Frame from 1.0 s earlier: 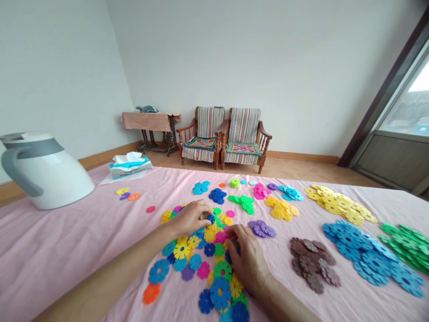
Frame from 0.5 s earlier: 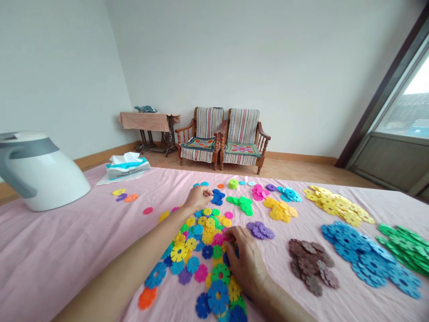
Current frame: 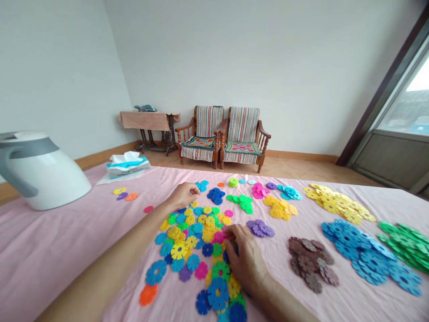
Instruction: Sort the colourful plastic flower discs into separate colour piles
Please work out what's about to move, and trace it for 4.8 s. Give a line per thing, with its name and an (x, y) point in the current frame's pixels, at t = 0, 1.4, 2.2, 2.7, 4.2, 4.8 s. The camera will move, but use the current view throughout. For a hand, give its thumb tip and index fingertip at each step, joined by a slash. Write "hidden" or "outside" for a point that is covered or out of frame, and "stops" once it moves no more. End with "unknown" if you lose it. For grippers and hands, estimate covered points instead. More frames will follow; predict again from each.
dark blue flower disc: (181, 210) (213, 194) hidden hidden hidden hidden
left hand: (197, 196)/(199, 197) (214, 195)/(214, 193) (203, 235)/(203, 241) (209, 234)/(216, 230) (190, 213)/(192, 213) (190, 214)/(193, 214)
right hand: (230, 241)/(224, 238) (230, 242)/(224, 237) (229, 250)/(221, 255) (227, 248)/(219, 255) (290, 210)/(291, 214) (219, 231)/(215, 227)

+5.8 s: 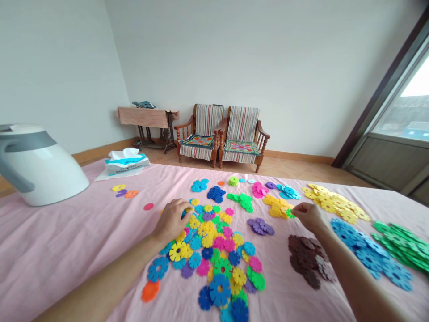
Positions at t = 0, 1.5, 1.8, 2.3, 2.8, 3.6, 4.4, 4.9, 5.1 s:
small light green flower disc: hidden (291, 216) (291, 216) (291, 216) (287, 209) (250, 202) hidden hidden hidden

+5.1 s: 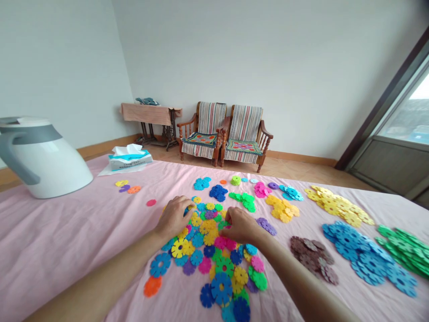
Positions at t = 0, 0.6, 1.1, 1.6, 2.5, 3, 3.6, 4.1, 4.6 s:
dark green flower disc: (226, 225) (234, 222) (300, 210) (328, 226) (296, 236) hidden hidden hidden hidden
left hand: (192, 209)/(196, 209) (193, 209)/(196, 209) (194, 208)/(197, 208) (201, 207)/(202, 203) (257, 247)/(255, 253) (255, 247)/(254, 253) (202, 214)/(205, 214) stops
right hand: (223, 233)/(227, 223) (238, 219)/(240, 224) (302, 207)/(303, 211) (334, 224)/(333, 230) (308, 239)/(310, 244) (336, 225)/(331, 232) (289, 243)/(288, 248) (235, 279)/(228, 265) (226, 281)/(225, 264)

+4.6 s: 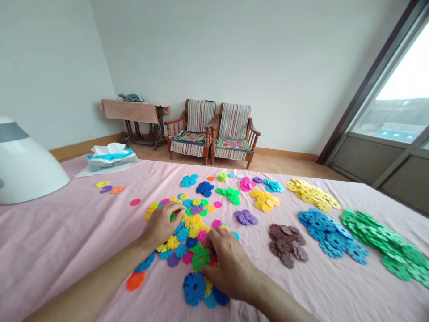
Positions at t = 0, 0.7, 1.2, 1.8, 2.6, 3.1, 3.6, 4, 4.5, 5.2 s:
large green flower disc: (200, 258) (336, 200) hidden hidden hidden hidden hidden hidden hidden hidden
bright green flower disc: hidden hidden hidden hidden (242, 248) (232, 198) hidden hidden hidden hidden
bright green flower disc: (235, 262) (235, 262) (235, 262) (235, 262) (235, 262) (235, 262) (235, 262) (228, 257) (234, 231) hidden
right hand: (208, 269)/(207, 254) (326, 199)/(323, 203) (267, 198)/(267, 202) (227, 243)/(221, 240) (246, 250)/(243, 255) (235, 201)/(233, 199) (235, 242)/(235, 245) (227, 265)/(229, 253) (237, 230)/(236, 229) (240, 203)/(239, 204)

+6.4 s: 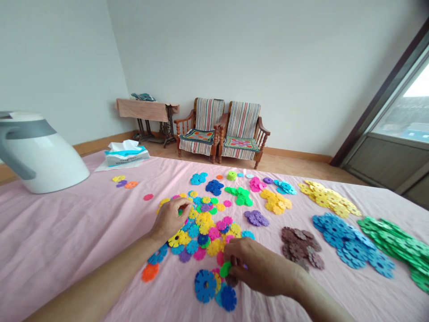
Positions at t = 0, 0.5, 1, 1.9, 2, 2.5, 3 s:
bright green flower disc: (226, 268) (246, 201) (248, 195) hidden hidden hidden hidden
right hand: (239, 273)/(233, 279) (248, 202)/(248, 209) (247, 195)/(245, 194) (231, 209)/(229, 206) (233, 207)/(230, 205) (230, 223)/(228, 220) (235, 221)/(236, 221)

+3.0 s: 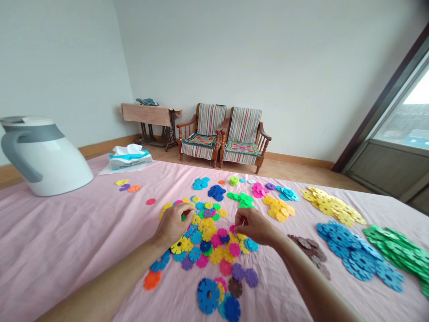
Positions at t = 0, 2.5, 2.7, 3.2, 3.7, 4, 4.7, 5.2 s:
left hand: (194, 211)/(197, 213) (193, 210)/(195, 214) (193, 210)/(195, 214) (193, 211)/(195, 214) (193, 210)/(196, 214) (191, 209)/(195, 211) (196, 219)/(199, 222) (200, 241)/(200, 238)

